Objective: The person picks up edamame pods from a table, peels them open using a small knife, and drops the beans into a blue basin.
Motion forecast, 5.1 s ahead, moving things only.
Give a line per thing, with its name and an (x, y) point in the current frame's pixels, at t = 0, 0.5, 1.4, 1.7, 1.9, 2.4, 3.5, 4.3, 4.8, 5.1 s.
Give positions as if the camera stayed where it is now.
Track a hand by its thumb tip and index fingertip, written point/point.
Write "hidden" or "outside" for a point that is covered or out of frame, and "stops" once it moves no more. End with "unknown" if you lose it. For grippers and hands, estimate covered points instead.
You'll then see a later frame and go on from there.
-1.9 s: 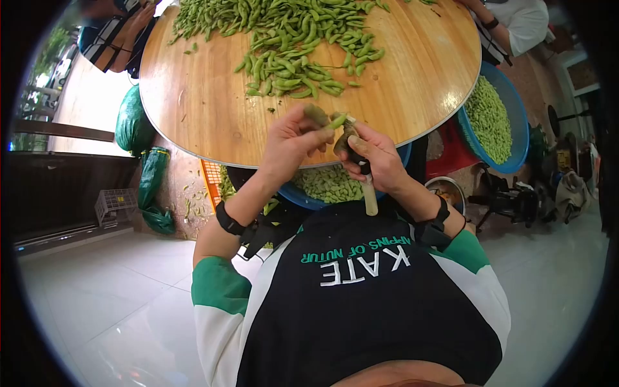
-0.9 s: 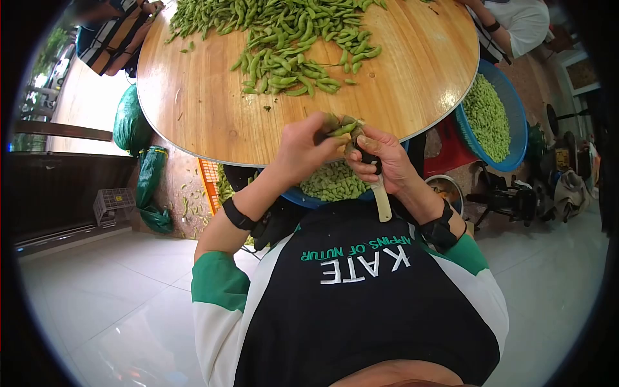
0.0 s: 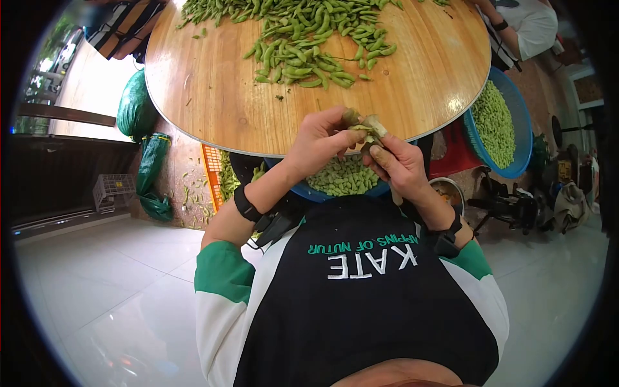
small knife with a cream handle: (393, 184) (402, 189) (385, 173) (378, 175) (367, 174) (372, 178) (394, 166) (388, 165) (367, 174) (370, 173)
green edamame pod: (360, 130) (366, 144) hidden hidden hidden hidden hidden hidden hidden hidden
green edamame pod: hidden hidden (265, 77) (252, 88) (312, 114) (342, 130) hidden hidden hidden hidden
green edamame pod: hidden hidden hidden hidden hidden hidden hidden (260, 64) (335, 120) (337, 121)
left hand: (361, 133)/(363, 129) (362, 145)/(368, 140) (265, 83)/(261, 76) (253, 90)/(251, 85) (312, 118)/(311, 116) (337, 133)/(338, 129) (248, 118)/(248, 113) (261, 69)/(258, 63) (329, 123)/(334, 122) (332, 126)/(331, 122)
right hand: (374, 152)/(362, 137) (382, 161)/(370, 142) (368, 144)/(356, 137) (357, 144)/(344, 134) (349, 138)/(334, 124) (354, 149)/(339, 130) (381, 138)/(371, 120) (369, 137)/(360, 123) (349, 135)/(333, 123) (349, 137)/(335, 124)

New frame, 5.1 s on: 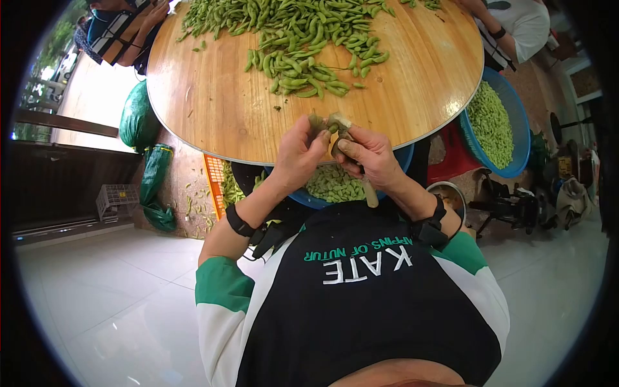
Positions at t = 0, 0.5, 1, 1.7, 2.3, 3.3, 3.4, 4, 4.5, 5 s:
small knife with a cream handle: (365, 178) (373, 165) (376, 167) (375, 174) (366, 177) (381, 188) (381, 188) (385, 186) (381, 189) (382, 177)
green edamame pod: (332, 129) (346, 147) (296, 166) hidden hidden hidden hidden hidden hidden hidden
green edamame pod: hidden hidden hidden (269, 81) (336, 123) (350, 134) (353, 133) (351, 145) (342, 151) hidden
left hand: (327, 134)/(326, 130) (346, 141)/(352, 142) (289, 167)/(292, 165) (269, 84)/(262, 80) (328, 129)/(330, 123) (343, 143)/(342, 133) (342, 141)/(340, 133) (338, 144)/(352, 144) (340, 161)/(342, 149) (257, 124)/(257, 120)
right hand: (343, 144)/(329, 131) (355, 162)/(349, 136) (357, 172)/(352, 162) (364, 145)/(351, 133) (353, 140)/(332, 126) (368, 141)/(353, 141) (369, 141)/(353, 141) (366, 159)/(351, 148) (361, 160)/(345, 153) (363, 146)/(348, 131)

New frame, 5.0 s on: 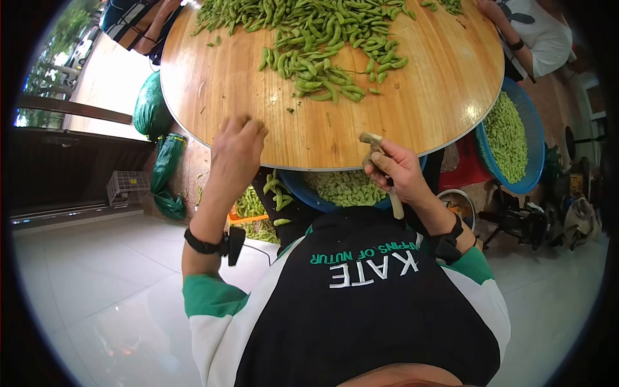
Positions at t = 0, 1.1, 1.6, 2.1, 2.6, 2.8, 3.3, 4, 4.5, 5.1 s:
small knife with a cream handle: (392, 190) (381, 194) (381, 196) (387, 200) (387, 194) (389, 197) stops
green edamame pod: hidden (354, 137) (359, 140) (360, 147) (363, 149) (369, 147) (367, 151) (359, 150) (365, 153) (364, 164)
left hand: (267, 129)/(268, 124) (343, 146)/(346, 145) (345, 148)/(349, 142) (351, 157)/(350, 153) (351, 146)/(358, 146) (356, 146)/(359, 134) (359, 153)/(361, 145) (363, 154)/(364, 142) (361, 159)/(360, 151) (361, 157)/(364, 155)
right hand: (374, 157)/(361, 140) (370, 150)/(352, 142) (370, 153)/(353, 138) (377, 151)/(357, 143) (372, 162)/(359, 148) (376, 161)/(362, 147) (382, 162)/(367, 141) (376, 164)/(361, 148) (379, 165)/(362, 149) (379, 173)/(364, 152)

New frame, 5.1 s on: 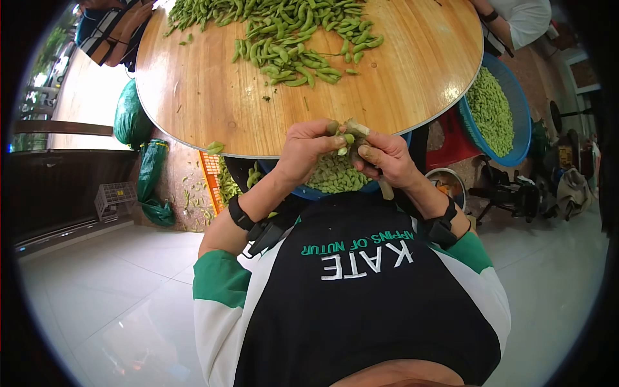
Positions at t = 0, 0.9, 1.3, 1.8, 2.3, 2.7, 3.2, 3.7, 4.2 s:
small knife with a cream handle: (380, 177) (378, 152) (388, 151) (373, 155) (372, 154) (381, 166) (374, 171) (376, 171) (382, 177)
green edamame pod: (345, 142) (355, 148) (360, 151) (351, 141) (197, 125) stops
green edamame pod: hidden hidden hidden hidden hidden (244, 55) (339, 109) (342, 114) (349, 122)
left hand: (342, 137)/(345, 135) (352, 151)/(351, 157) (353, 152)/(349, 151) (348, 146)/(343, 145) (234, 89)/(235, 83) (245, 66)/(238, 66) (328, 120)/(331, 116) (330, 127)/(337, 123) (331, 124)/(341, 121)
right hand: (362, 152)/(345, 132) (362, 155)/(362, 141) (375, 155)/(368, 143) (355, 160)/(357, 148) (360, 159)/(349, 145) (362, 146)/(350, 126) (357, 129)/(337, 117) (359, 131)/(340, 119) (367, 133)/(347, 126)

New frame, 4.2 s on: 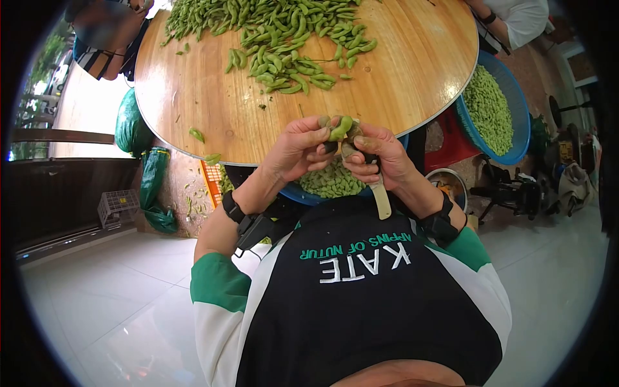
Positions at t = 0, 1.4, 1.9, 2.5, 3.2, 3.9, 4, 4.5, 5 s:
small knife with a cream handle: (376, 182) hidden (356, 173) (360, 168) (357, 160) (363, 181) (363, 180) (362, 179) (372, 185)
green edamame pod: (341, 129) (352, 155) (344, 168) (344, 165) hidden hidden hidden hidden hidden
green edamame pod: hidden hidden hidden hidden (233, 60) (325, 126) (323, 127) (322, 124) (332, 132)
left hand: (324, 131)/(335, 128) (346, 163)/(343, 164) (337, 170)/(350, 173) (333, 176)/(329, 168) (229, 70)/(223, 69) (318, 143)/(316, 134) (317, 143)/(316, 133) (317, 140)/(313, 126) (322, 143)/(325, 137)
right hand: (360, 139)/(340, 132) (354, 163)/(359, 148) (353, 167)/(351, 158) (354, 168)/(350, 154) (349, 165)/(339, 152) (343, 141)/(326, 137) (342, 143)/(324, 137) (337, 142)/(321, 124) (352, 146)/(331, 135)

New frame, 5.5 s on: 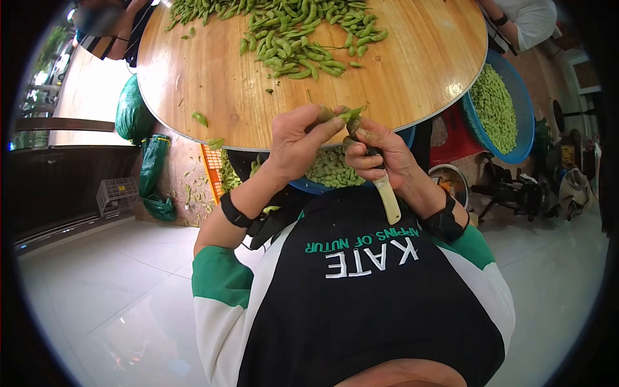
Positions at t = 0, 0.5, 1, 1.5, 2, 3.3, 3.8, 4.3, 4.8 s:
small knife with a cream handle: (381, 182) (391, 180) (399, 183) (396, 162) (413, 180) (376, 166) (378, 172) (382, 175) (389, 183)
green edamame pod: (350, 115) (351, 127) (359, 133) (361, 135) (375, 136) (218, 113) stops
green edamame pod: hidden hidden hidden hidden hidden (340, 106) (345, 115) (349, 116) (359, 114)
left hand: (342, 126)/(335, 126) (344, 118)/(347, 126) (358, 137)/(360, 128) (360, 134)/(364, 131) (361, 152)/(369, 131) (328, 118)/(332, 111) (334, 126)/(339, 118) (342, 129)/(337, 126) (346, 125)/(343, 123)
right hand: (363, 129)/(343, 117) (373, 133)/(361, 131) (376, 146)/(360, 131) (373, 151)/(362, 140) (390, 148)/(374, 128) (356, 126)/(338, 112) (359, 132)/(341, 120) (366, 124)/(349, 120) (375, 124)/(357, 117)

